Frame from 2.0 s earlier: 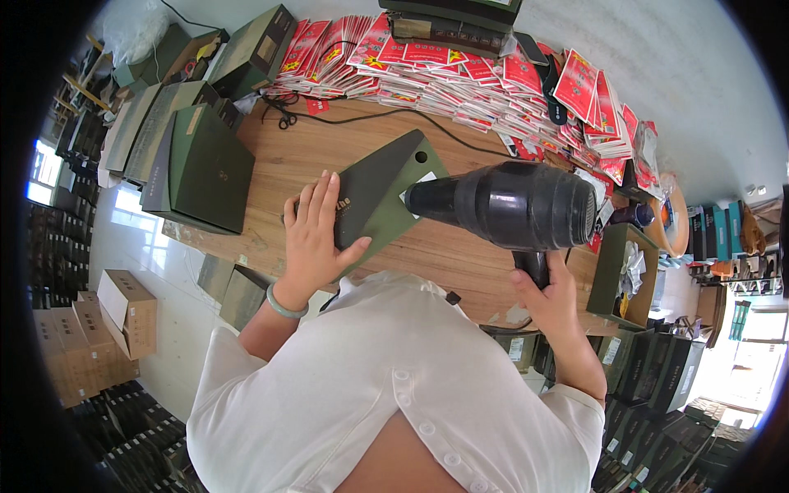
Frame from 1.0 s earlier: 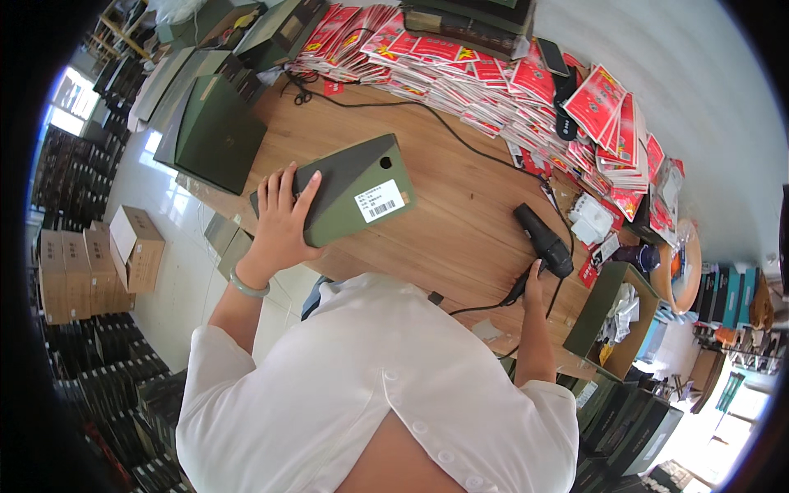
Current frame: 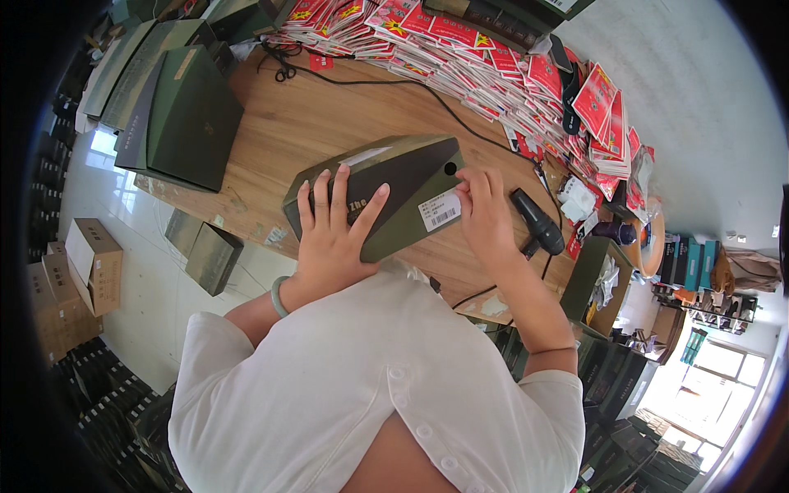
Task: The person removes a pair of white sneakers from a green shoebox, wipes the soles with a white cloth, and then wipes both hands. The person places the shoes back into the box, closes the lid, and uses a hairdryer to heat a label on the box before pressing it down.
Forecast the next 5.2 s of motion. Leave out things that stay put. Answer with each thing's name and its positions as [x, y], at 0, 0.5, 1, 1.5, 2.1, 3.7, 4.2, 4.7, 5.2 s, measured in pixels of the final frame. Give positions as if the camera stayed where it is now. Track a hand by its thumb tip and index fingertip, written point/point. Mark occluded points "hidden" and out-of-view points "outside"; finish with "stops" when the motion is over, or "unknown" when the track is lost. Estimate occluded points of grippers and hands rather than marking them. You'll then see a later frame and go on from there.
green and black shoebox: [376, 197] [377, 199] [377, 194] [376, 191] [377, 198] [443, 142] stops
green and black shoebox: [181, 118] [181, 118] [181, 118] [181, 118] [181, 118] [170, 113] [212, 134] [221, 136] [222, 132]
white barcode label: [440, 210] [439, 212] [438, 209] [436, 211] [431, 228] [425, 219] [256, 160] [223, 145] [227, 139]
left hand: [374, 253]/[388, 185] [374, 262]/[386, 186] [374, 255]/[387, 182] [365, 249]/[383, 176] [354, 242]/[384, 174] [244, 89]/[211, 46] [180, 177]/[180, 104] [188, 179]/[201, 135] [193, 180]/[207, 141]
right hand: [465, 194]/[461, 177] [464, 200]/[457, 185] [460, 192]/[462, 189] [457, 197]/[467, 185] [457, 227]/[460, 219] [420, 227]/[446, 212] [262, 171]/[280, 146] [243, 152]/[249, 129] [245, 147]/[250, 126]

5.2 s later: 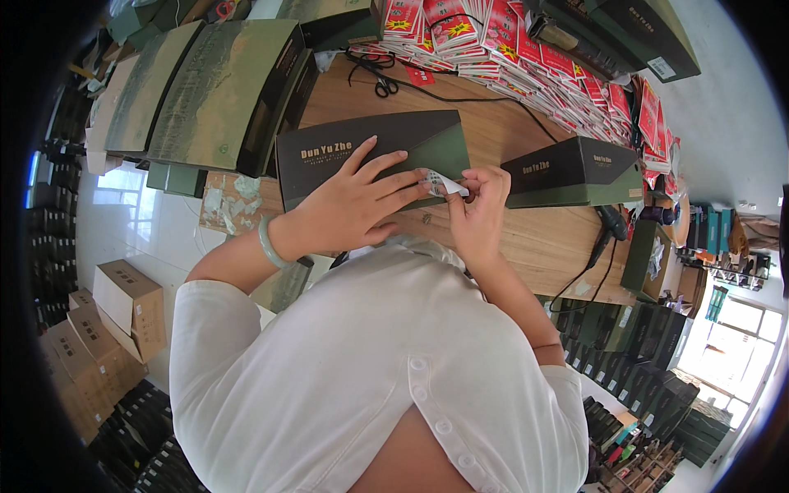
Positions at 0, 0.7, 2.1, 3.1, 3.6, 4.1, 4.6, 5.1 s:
green and black shoebox: [372, 164] [371, 169] [372, 173] [373, 176] [371, 178] stops
left hand: [392, 231]/[427, 190] [394, 239]/[430, 205] [392, 230]/[394, 193] [388, 228]/[387, 202] [389, 231]/[387, 206] stops
right hand: [449, 190]/[469, 173] [450, 188]/[465, 168] [467, 159]/[514, 121] [461, 152]/[456, 127] [452, 168]/[452, 132] stops

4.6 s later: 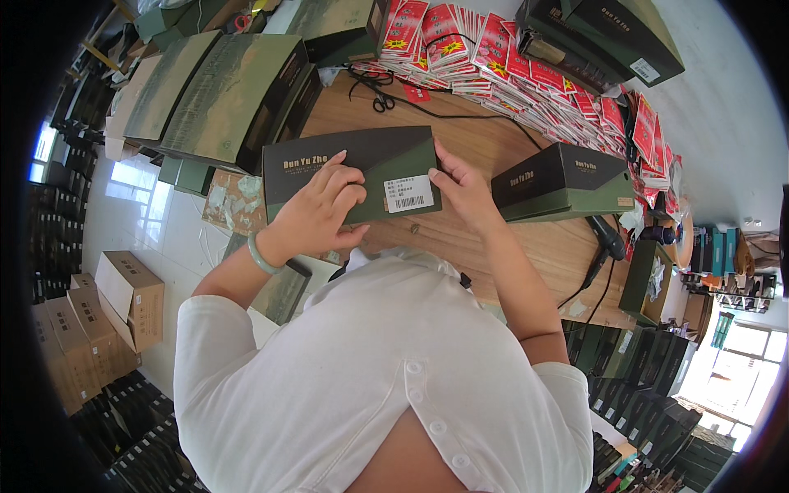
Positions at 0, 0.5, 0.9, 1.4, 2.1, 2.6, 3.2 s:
green and black shoebox: [353, 176] [352, 181] [349, 164] [355, 158] [353, 211] [353, 217] [452, 129]
white barcode label: [408, 194] [409, 196] [404, 165] [411, 158] [401, 244] [388, 266] hidden
left hand: [362, 225]/[358, 198] [362, 227]/[358, 202] [244, 168]/[250, 167] [274, 184]/[305, 179] [272, 227]/[295, 220] [290, 211]/[305, 214] [347, 160]/[363, 163]
right hand: [429, 173]/[433, 141] [430, 174]/[432, 142] [456, 134]/[431, 138] [451, 129]/[398, 147] [470, 183]/[429, 187] [426, 189]/[414, 198] [570, 181]/[536, 161]

